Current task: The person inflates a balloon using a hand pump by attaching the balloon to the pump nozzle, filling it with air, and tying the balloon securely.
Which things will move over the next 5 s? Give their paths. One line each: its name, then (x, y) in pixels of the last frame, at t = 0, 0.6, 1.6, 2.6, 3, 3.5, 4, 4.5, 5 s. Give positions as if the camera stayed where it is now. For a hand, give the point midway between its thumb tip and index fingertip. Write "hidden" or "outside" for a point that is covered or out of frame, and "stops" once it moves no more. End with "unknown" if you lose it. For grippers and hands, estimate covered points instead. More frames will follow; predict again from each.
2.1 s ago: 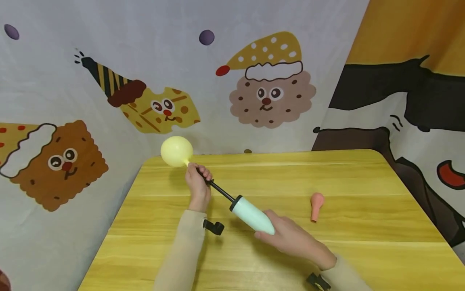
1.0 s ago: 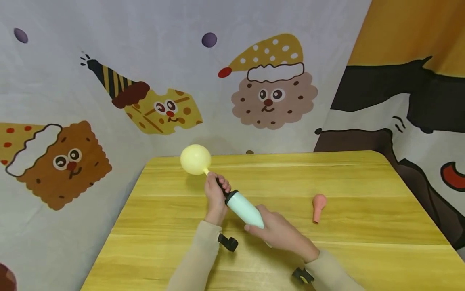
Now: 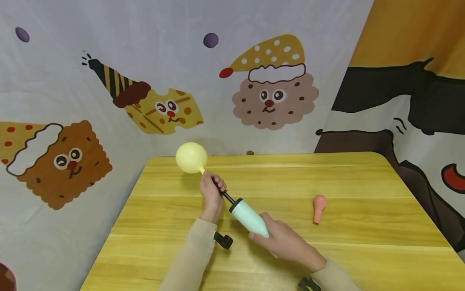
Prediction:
yellow balloon: (191, 158) (199, 154) (180, 156) (174, 151) (179, 152) (188, 157) (198, 158) (199, 158) (188, 151)
mint green hand pump: (247, 217) (243, 208) (250, 219) (250, 217) (250, 222) (245, 218) (242, 210) (244, 209) (250, 217)
left hand: (212, 174) (218, 173) (203, 171) (196, 167) (196, 168) (205, 173) (218, 176) (218, 174) (208, 170)
right hand: (254, 229) (249, 220) (257, 232) (258, 230) (259, 236) (253, 230) (249, 221) (251, 220) (259, 230)

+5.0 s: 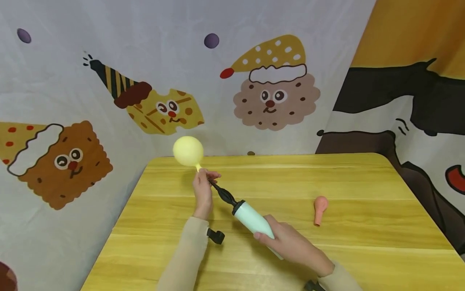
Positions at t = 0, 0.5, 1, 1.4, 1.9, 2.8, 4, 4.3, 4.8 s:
yellow balloon: (188, 151) (206, 152) (224, 157) (231, 162) (244, 168) (259, 172) (262, 159) (260, 164) (242, 185)
mint green hand pump: (251, 218) (287, 204) (351, 198) (356, 203) (340, 207) stops
left hand: (209, 171) (214, 179) (224, 185) (229, 190) (241, 196) (258, 202) (262, 209) (256, 199) (260, 199)
right hand: (260, 231) (297, 214) (362, 209) (368, 213) (334, 198) (253, 195) (262, 176) (263, 185) (258, 205)

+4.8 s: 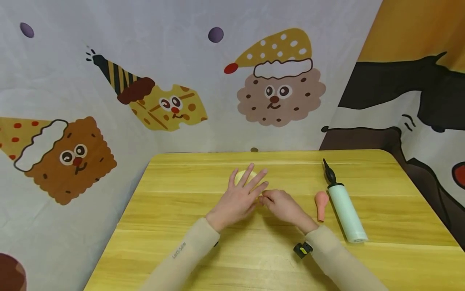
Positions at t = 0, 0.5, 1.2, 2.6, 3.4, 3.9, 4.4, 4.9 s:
yellow balloon: (246, 181) (237, 188) (224, 192) (212, 190) (236, 220) (240, 216) (242, 204) (240, 204)
left hand: (263, 195) (260, 198) (241, 192) (239, 182) (263, 207) (251, 176) (248, 181) (260, 184)
right hand: (262, 201) (258, 207) (270, 204) (277, 206) (280, 169) (266, 178) (262, 192) (264, 196)

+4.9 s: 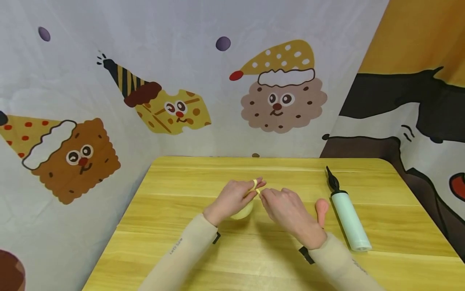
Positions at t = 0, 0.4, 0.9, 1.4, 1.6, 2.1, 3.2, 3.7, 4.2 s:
yellow balloon: (242, 207) (245, 206) (247, 208) (253, 217) (253, 219) (249, 219) (252, 219) (254, 222) (255, 223)
left hand: (262, 188) (260, 194) (259, 197) (266, 190) (264, 192) (259, 192) (263, 190) (263, 194) (269, 196)
right hand: (266, 200) (267, 201) (266, 201) (271, 187) (263, 189) (260, 191) (262, 191) (266, 195) (275, 195)

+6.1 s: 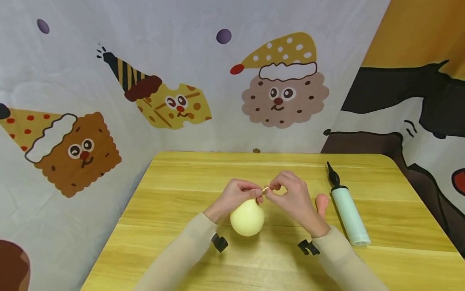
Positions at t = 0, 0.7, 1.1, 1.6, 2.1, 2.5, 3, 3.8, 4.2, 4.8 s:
yellow balloon: (247, 217) (251, 216) (252, 218) (249, 212) (253, 208) (255, 208) (256, 202) (234, 187) (216, 174) hidden
left hand: (264, 193) (258, 206) (264, 201) (261, 193) (258, 188) (262, 188) (258, 185) (233, 173) (219, 163) (214, 164)
right hand: (271, 192) (271, 194) (271, 195) (271, 195) (266, 195) (264, 192) (267, 189) (285, 188) (291, 189) (293, 191)

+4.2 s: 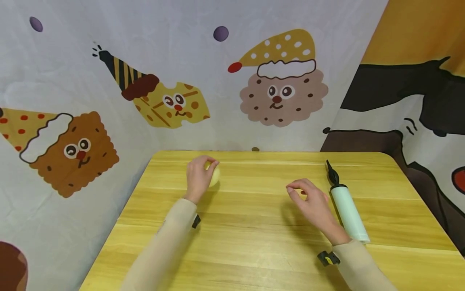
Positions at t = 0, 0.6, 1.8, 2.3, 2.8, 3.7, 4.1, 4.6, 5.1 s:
yellow balloon: (211, 175) hidden (233, 166) (222, 160) stops
pink uninflated balloon: (320, 204) (320, 204) (320, 204) (320, 204) (324, 200) (274, 188) (251, 184) (244, 182) (241, 181)
left hand: (218, 162) (212, 163) (240, 173) (293, 198) (325, 213) (281, 191) (257, 185) (250, 182) (246, 181)
right hand: (289, 189) (292, 190) (342, 190) (362, 199) (370, 202) (364, 201) (357, 200) (347, 207) (351, 205)

